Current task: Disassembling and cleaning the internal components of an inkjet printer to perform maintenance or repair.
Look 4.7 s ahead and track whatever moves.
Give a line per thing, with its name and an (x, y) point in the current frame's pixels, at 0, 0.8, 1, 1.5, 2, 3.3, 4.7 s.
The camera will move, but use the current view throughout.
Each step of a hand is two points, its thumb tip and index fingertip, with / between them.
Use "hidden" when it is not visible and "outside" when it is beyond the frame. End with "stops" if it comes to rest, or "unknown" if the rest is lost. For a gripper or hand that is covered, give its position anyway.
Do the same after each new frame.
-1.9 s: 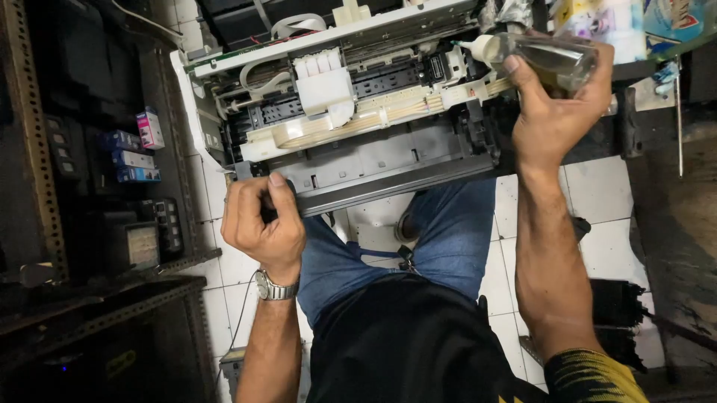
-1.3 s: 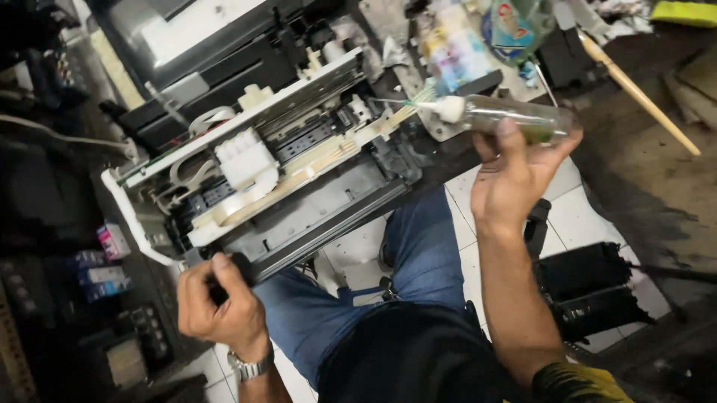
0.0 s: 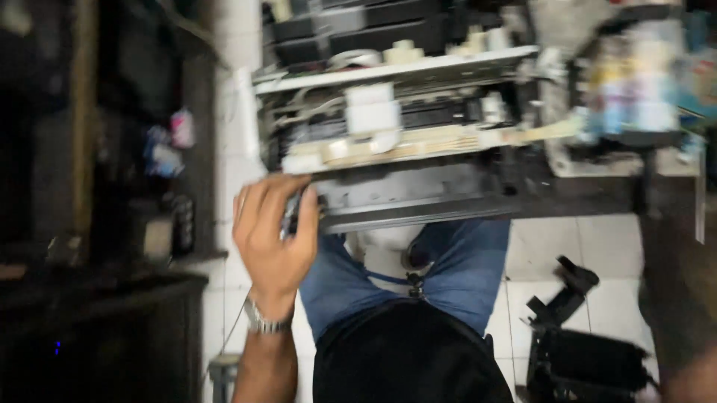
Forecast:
left hand: (312, 184)/(311, 179) (272, 137)/(262, 121) (278, 131)/(267, 120) (279, 126)/(266, 124) (280, 128)/(267, 118) (273, 121)/(260, 119) (275, 124)/(258, 98)

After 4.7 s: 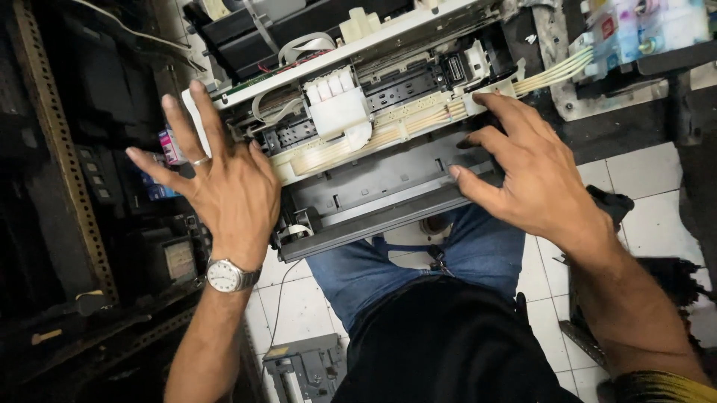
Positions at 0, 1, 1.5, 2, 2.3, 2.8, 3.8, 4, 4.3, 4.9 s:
left hand: (245, 145)/(218, 121) (241, 144)/(225, 127) (238, 145)/(227, 129) (249, 145)/(240, 150) (258, 141)/(237, 147) (341, 154)/(316, 114) (391, 193)/(355, 144) (391, 193)/(354, 143) (388, 193)/(353, 144) (341, 184)/(312, 141)
right hand: (456, 172)/(474, 145) (457, 171)/(477, 145) (458, 173)/(476, 147) (461, 173)/(475, 142) (464, 171)/(474, 136) (505, 38)/(545, 2) (495, 42)/(534, 2) (491, 58)/(542, 1) (480, 72)/(541, 10) (507, 29)/outside

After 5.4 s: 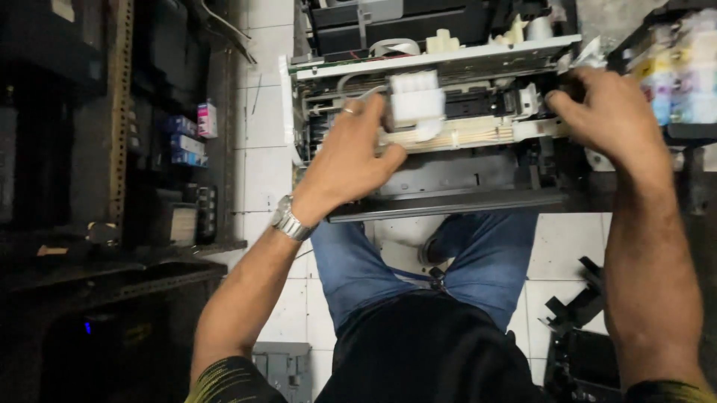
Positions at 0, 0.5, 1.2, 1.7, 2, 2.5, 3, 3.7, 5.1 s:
white print head carriage: (417, 100) (435, 92) stops
left hand: (399, 149)/(388, 129) (289, 114)/(279, 107) (306, 114)/(291, 102) (303, 115)/(292, 99) (303, 116)/(294, 101) (311, 112)/(300, 107) (314, 113)/(302, 117) (318, 112)/(304, 118) (317, 124)/(300, 129)
right hand: (559, 99)/(574, 85) (552, 85)/(576, 70) (541, 112)/(567, 87) (537, 110)/(564, 87) (533, 115)/(559, 92) (520, 149)/(532, 113) (460, 200)/(456, 187) (588, 136)/(581, 116) (529, 45)/(548, 24)

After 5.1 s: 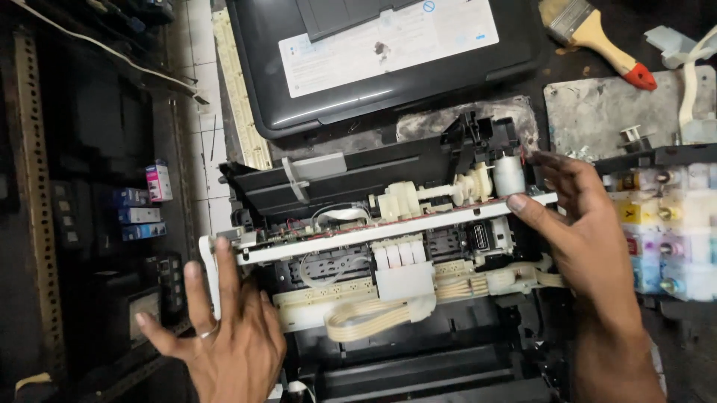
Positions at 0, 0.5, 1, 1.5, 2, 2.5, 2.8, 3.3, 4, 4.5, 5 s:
left hand: (263, 291)/(243, 297) (261, 292)/(245, 301) (258, 294)/(248, 305) (256, 294)/(245, 302) (227, 337)/(210, 342) (245, 306)/(235, 308) (238, 300)/(235, 308) (240, 298)/(240, 288) (239, 297)/(236, 283) (240, 298)/(236, 282) (236, 301)/(233, 283)

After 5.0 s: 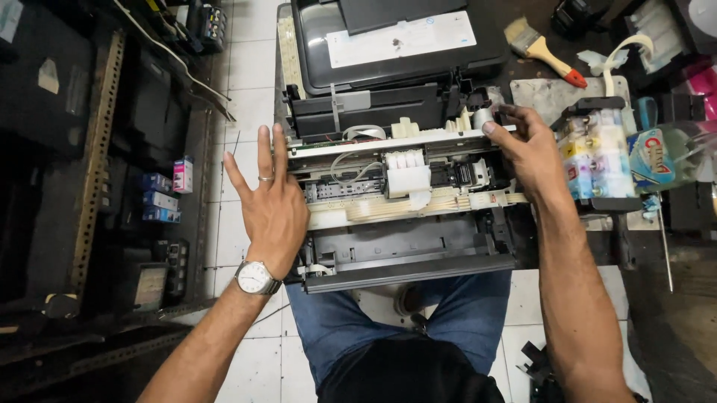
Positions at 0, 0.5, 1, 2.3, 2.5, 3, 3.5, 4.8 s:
right hand: (483, 127)/(502, 113) (484, 124)/(502, 111) (483, 127)/(503, 112) (483, 128)/(502, 113) (483, 128)/(501, 114) (484, 129)/(502, 114) (480, 130)/(498, 116) (372, 196)/(379, 189)

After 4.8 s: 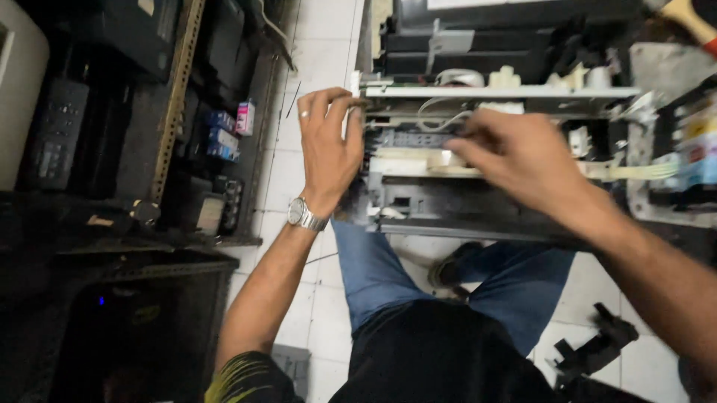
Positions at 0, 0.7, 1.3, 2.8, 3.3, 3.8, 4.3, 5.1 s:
left hand: (361, 118)/(363, 105) (365, 114)/(380, 103) (373, 90)/(387, 86) (463, 55)/(477, 51) (463, 54)/(465, 50) (457, 60)/(469, 47) (457, 68)/(464, 47) (375, 104)/(382, 84)
right hand: (461, 145)/(468, 140) (373, 127)/(376, 132) (374, 138)/(378, 142) (381, 134)/(370, 135) (374, 134)/(376, 140) (375, 135)/(377, 140) (368, 129)/(373, 143) (369, 138)/(374, 145)

